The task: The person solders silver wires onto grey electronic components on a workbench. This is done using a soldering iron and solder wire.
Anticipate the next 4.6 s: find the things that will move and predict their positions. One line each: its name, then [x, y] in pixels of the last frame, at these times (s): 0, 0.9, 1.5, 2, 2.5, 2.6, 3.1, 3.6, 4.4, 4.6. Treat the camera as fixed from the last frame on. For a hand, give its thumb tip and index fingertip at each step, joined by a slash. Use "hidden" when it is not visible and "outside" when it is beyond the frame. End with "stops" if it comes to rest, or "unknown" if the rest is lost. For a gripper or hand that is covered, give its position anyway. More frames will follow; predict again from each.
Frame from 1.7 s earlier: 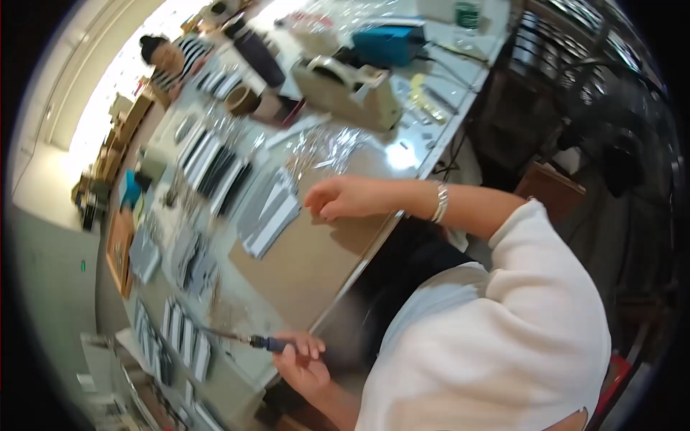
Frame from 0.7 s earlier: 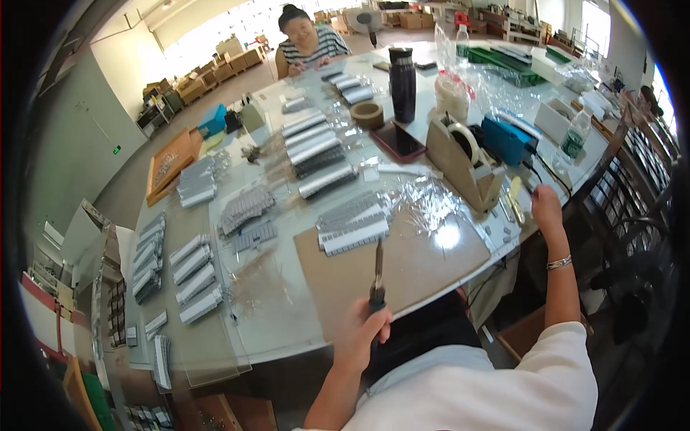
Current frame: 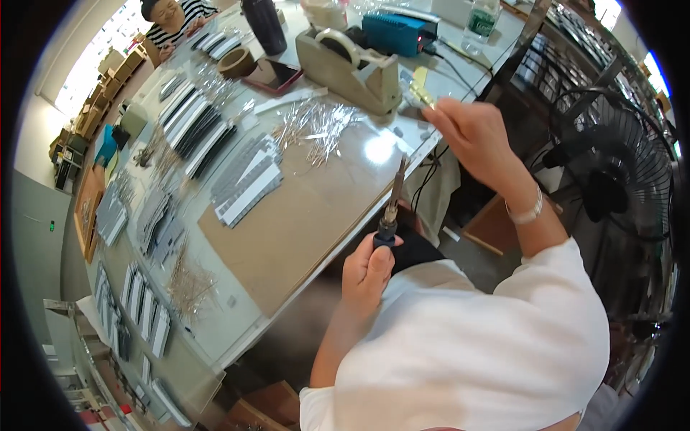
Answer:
blue-handled soldering iron: [386, 232] [398, 208] [422, 201] [427, 203] [439, 196] [449, 197] [469, 203] [475, 215] [446, 227] [452, 232]
flat metal scraper blade: [424, 97] [438, 110] [481, 139] [460, 184] [477, 154] [508, 141] [509, 165] [505, 170] [510, 169] [507, 142]
left hand: [379, 245]/[395, 241] [401, 221]/[393, 210] [427, 210]/[413, 204] [426, 216]/[413, 205] [437, 211]/[425, 204] [445, 211]/[432, 207] [466, 210]/[458, 220] [470, 217]/[472, 237] [452, 240]/[446, 239] [449, 243]/[443, 235]
right hand: [420, 123]/[445, 133] [450, 118]/[464, 127] [492, 144]/[503, 153] [481, 173]/[495, 182] [491, 157]/[501, 162] [503, 155]/[511, 164] [519, 162]/[524, 174] [524, 166]/[529, 177] [516, 161]/[528, 175] [509, 145]/[518, 154]

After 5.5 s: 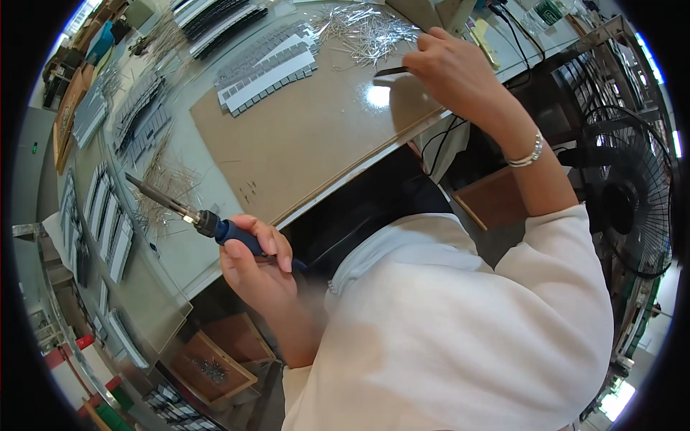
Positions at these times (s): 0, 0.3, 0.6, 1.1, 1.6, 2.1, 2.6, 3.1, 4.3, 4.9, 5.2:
blue-handled soldering iron: [219, 228] [219, 219] [213, 220] [213, 234] [193, 298] [200, 296] [200, 289] [213, 306] [192, 299] [319, 110] [444, 39]
flat metal scraper blade: [395, 71] [393, 80] [402, 89] [363, 90] [317, 113] [277, 137] [334, 84] hidden [314, 124] [497, 41] [497, 41]
left hand: [222, 246]/[249, 218] [212, 236]/[243, 212] [209, 239]/[241, 212] [208, 255]/[245, 223] [198, 315]/[224, 285] [201, 310]/[225, 282] [203, 303]/[230, 276] [215, 319]/[238, 285] [195, 309]/[215, 274] [319, 132]/[340, 108] [465, 52]/[457, 44]
right hand: [426, 66]/[420, 61] [418, 89]/[408, 77] [416, 103]/[405, 78] [386, 100]/[367, 78] [347, 144]/[323, 126] [308, 170]/[289, 150] [357, 116]/[355, 108] [299, 208]/[286, 200] [367, 139]/[352, 129] [507, 79]/[504, 81] [465, 165]/[458, 120]

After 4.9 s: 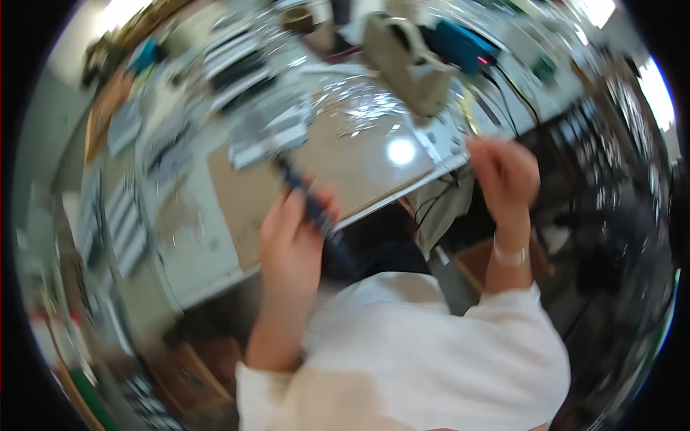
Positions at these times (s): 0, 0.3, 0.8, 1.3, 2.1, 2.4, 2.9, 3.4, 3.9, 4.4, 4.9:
blue-handled soldering iron: [293, 179] [398, 121] [462, 91] [372, 31] [412, 64] [422, 83] [409, 77] [405, 109] [400, 114] [409, 104] [418, 120]
strip of grey components with white tape: [270, 148] [270, 148] [270, 148] [270, 148] [270, 148] [270, 148] [270, 148] [276, 137] [303, 185] stops
left hand: [289, 198]/[313, 178] [413, 134]/[413, 124] [375, 225]/[370, 198] [244, 271]/[224, 250] [242, 278]/[244, 272] [149, 155]/[150, 150] [223, 148]/[220, 141] [257, 159]/[264, 135] [288, 208]/[292, 186] [339, 131]/[347, 124] [326, 117]/[339, 110]
right hand: [472, 152]/[470, 154] [428, 233]/[427, 191] [511, 117]/[471, 91] [412, 36]/[387, 28] [454, 72]/[421, 54] [460, 88]/[435, 74] [423, 104]/[413, 91] [401, 142]/[385, 127] [395, 143]/[381, 127] [403, 137]/[392, 117] [416, 155]/[403, 133]

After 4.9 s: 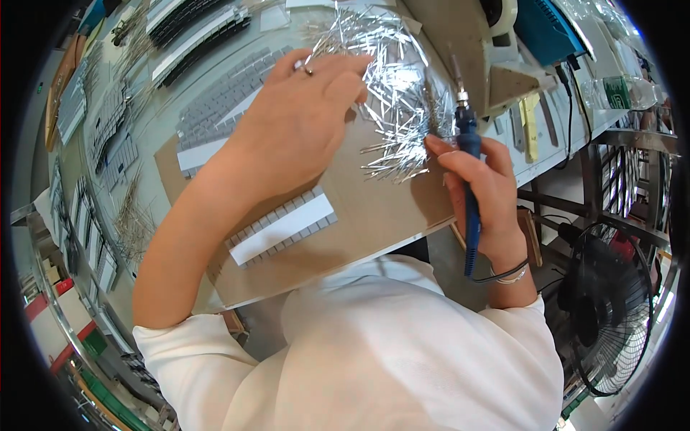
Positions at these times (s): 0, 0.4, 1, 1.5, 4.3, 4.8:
blue-handled soldering iron: [468, 134] [456, 129] [453, 146] [454, 140] [468, 157] [484, 149]
pile of flat silver wires: [390, 97] [383, 81] stops
left hand: [327, 109]/[350, 100] [270, 223]/[279, 219] [321, 356]/[338, 330] [297, 227]/[282, 208] [277, 324]/[272, 294] [284, 364]/[297, 334]
right hand: [451, 178]/[445, 155] [437, 163]/[429, 146] [429, 153]/[436, 146] [424, 146]/[435, 143] [435, 186]/[438, 172] [447, 176]/[446, 165]

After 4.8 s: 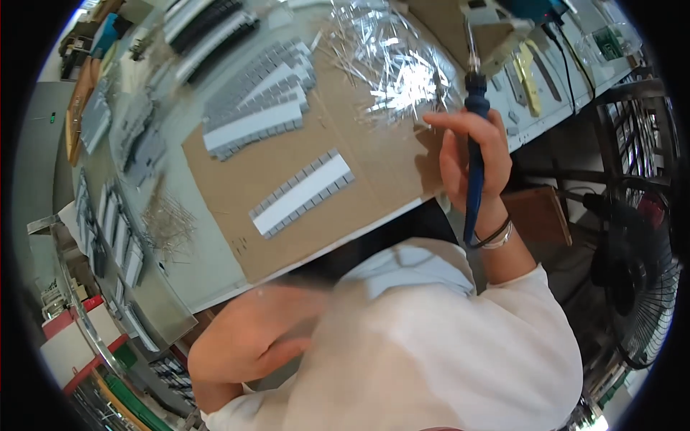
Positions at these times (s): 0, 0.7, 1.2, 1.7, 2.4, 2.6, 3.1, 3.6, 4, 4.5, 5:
blue-handled soldering iron: [477, 99] [605, 129] [605, 96] [602, 77] [592, 67] [581, 49] [414, 17] [339, 61] [488, 63] [499, 46] [497, 25]
left hand: [307, 339]/[320, 305] outside outside [305, 70]/[323, 28] unknown
right hand: [450, 133]/[443, 116] [566, 141]/[587, 136] [575, 127]/[588, 113] [584, 112]/[586, 89] [564, 92]/[572, 79] [545, 78]/[556, 64] [379, 71]/[367, 65] [345, 106]/[299, 110] [460, 99]/[432, 106] [496, 96]/[466, 112] [506, 79]/[486, 73]

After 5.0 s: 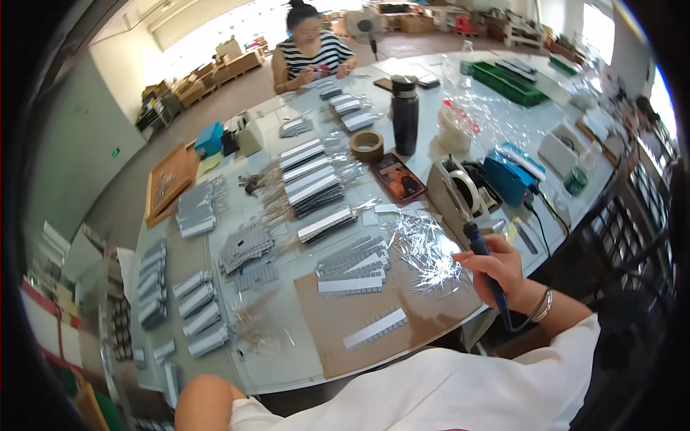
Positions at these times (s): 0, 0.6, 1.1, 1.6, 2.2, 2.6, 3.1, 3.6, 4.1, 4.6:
blue-handled soldering iron: [475, 240] [486, 253] [461, 281] [460, 282] [466, 279] [495, 285] [483, 305] [480, 291] [485, 301] [466, 312]
single silver wire: hidden hidden hidden [436, 296] [422, 304] stops
right hand: [480, 263]/[468, 266] [486, 275]/[477, 278] [456, 305]/[448, 296] [453, 305]/[445, 296] [458, 310]/[459, 289] [508, 298]/[502, 281] [498, 301]/[498, 295] [490, 301]/[492, 286] [495, 299]/[501, 289] [473, 310]/[486, 302]

